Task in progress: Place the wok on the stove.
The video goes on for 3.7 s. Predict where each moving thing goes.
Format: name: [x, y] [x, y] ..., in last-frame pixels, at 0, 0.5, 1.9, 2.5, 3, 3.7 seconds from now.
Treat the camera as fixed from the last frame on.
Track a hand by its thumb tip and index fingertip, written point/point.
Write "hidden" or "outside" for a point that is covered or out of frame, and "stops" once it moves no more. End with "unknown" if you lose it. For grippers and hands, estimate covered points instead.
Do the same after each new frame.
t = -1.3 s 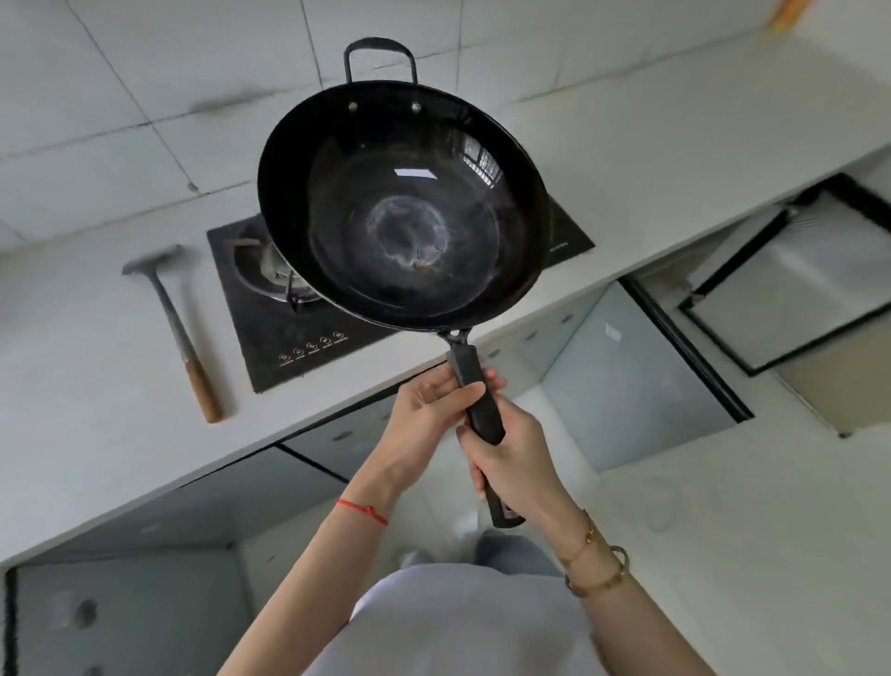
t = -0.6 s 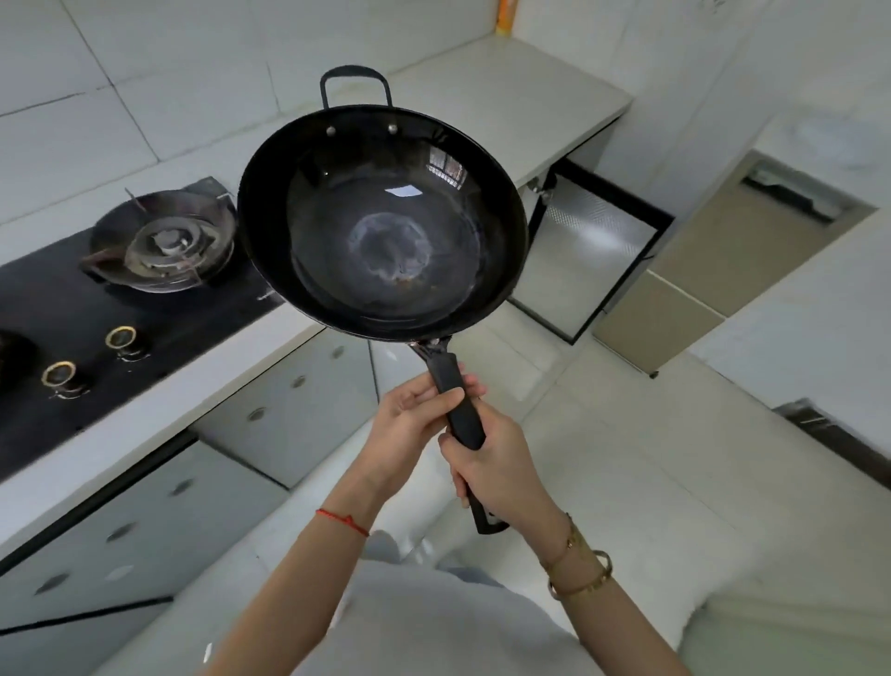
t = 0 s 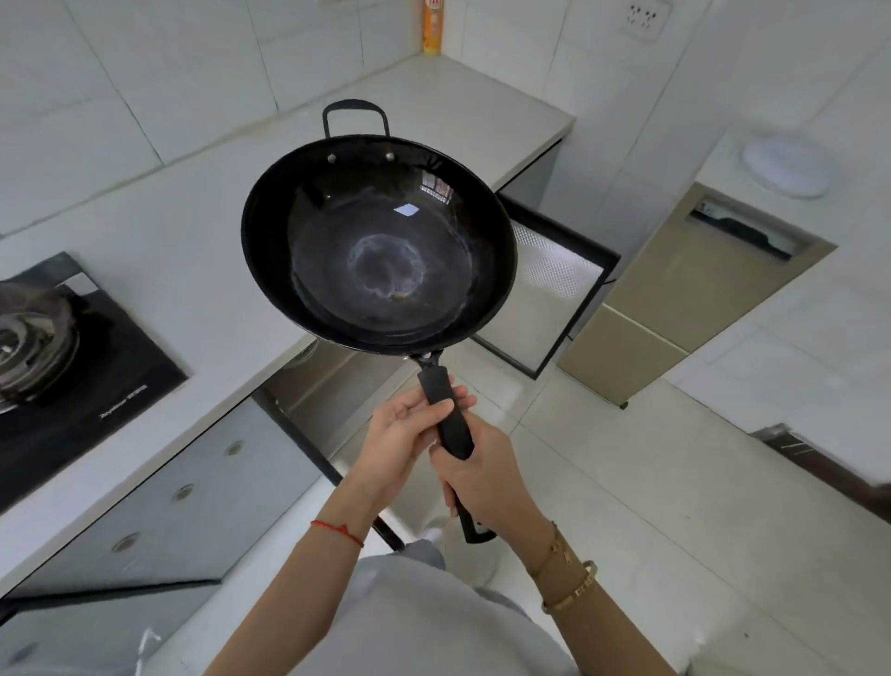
black wok with long handle: [380, 251] [400, 187] [164, 167] stops
left hand: [449, 404]/[460, 385] [478, 294]/[479, 287] [252, 236]/[255, 235] [250, 245]/[250, 243] [246, 246]/[234, 249] [243, 250]/[230, 250]
right hand: [435, 442]/[439, 445] [479, 324]/[479, 323] [252, 256]/[250, 255] [247, 265]/[249, 262] [250, 255]/[260, 253] [247, 262]/[255, 256]

